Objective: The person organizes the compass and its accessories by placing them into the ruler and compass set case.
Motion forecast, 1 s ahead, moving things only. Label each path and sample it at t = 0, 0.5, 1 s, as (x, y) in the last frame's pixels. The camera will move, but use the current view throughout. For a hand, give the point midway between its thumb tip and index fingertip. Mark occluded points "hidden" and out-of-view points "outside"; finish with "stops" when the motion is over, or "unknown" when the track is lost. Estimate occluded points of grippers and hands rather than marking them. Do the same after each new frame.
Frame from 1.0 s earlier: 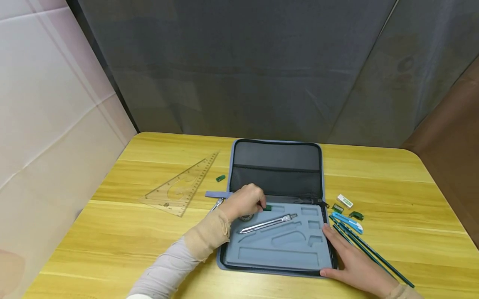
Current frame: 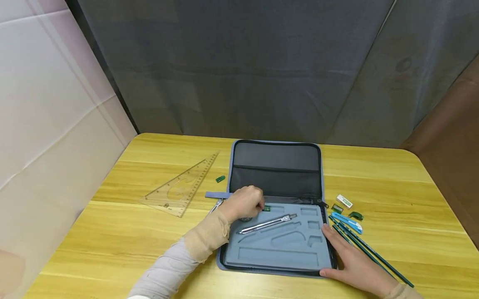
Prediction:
left hand: (249, 208) (246, 202) (223, 186)

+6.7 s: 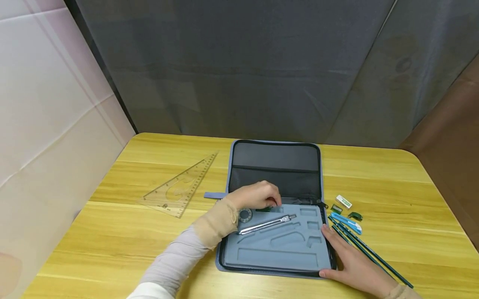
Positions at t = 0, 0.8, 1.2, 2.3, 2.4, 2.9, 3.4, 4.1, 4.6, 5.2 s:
silver drawing compass: hidden (212, 212) (212, 212) (212, 212) (212, 212) (212, 212) (212, 212) (212, 212) (206, 219) (209, 215)
left hand: (268, 205) (272, 208) (272, 209) (271, 207) (271, 207) (267, 203) (232, 193) (208, 203) (203, 212) (200, 214)

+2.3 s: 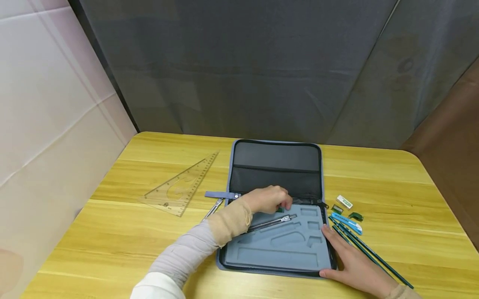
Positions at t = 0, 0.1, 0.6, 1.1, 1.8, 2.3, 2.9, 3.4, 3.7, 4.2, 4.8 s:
silver drawing compass: (213, 211) (213, 211) (213, 211) (213, 211) (213, 211) (207, 217) (210, 214) (212, 212) (212, 213) (212, 219) (232, 223)
left hand: (272, 207) (272, 207) (268, 203) (232, 193) (208, 202) (204, 211) (201, 213) (200, 214) (197, 216) (200, 220) (219, 221)

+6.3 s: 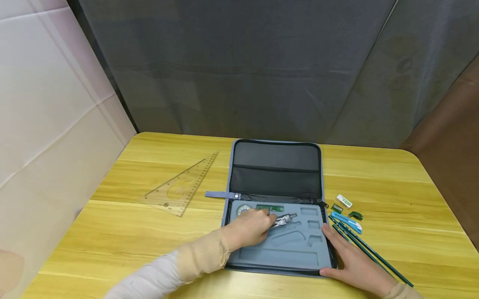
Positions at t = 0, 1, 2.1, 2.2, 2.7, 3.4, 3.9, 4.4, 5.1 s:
silver drawing compass: (278, 223) (283, 227) (284, 229) (284, 229) (285, 228) (281, 229) (270, 233) stops
left hand: (259, 224) (268, 227) (266, 231) (266, 231) (265, 233) (265, 232) (248, 216) (231, 210) (229, 214)

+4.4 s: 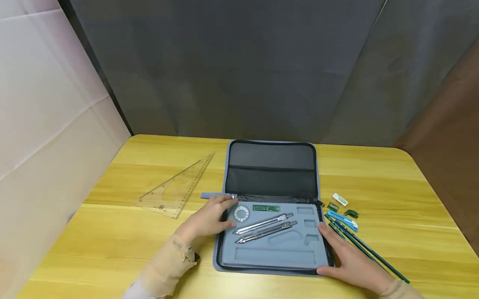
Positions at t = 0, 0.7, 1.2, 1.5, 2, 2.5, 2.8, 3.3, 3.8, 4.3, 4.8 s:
right hand: (305, 243) (304, 243) (305, 239) (309, 231) (315, 209) (324, 196) stops

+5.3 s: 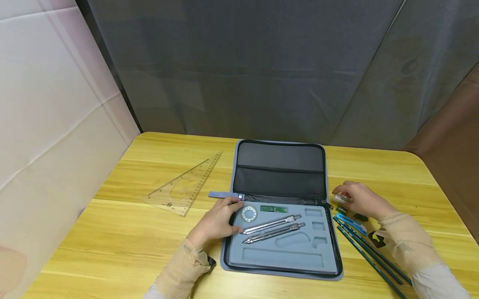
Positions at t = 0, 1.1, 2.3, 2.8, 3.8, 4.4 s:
white eraser: (342, 199) (326, 202) (316, 210) (313, 211) stops
right hand: (325, 198) (312, 200) (301, 209) stops

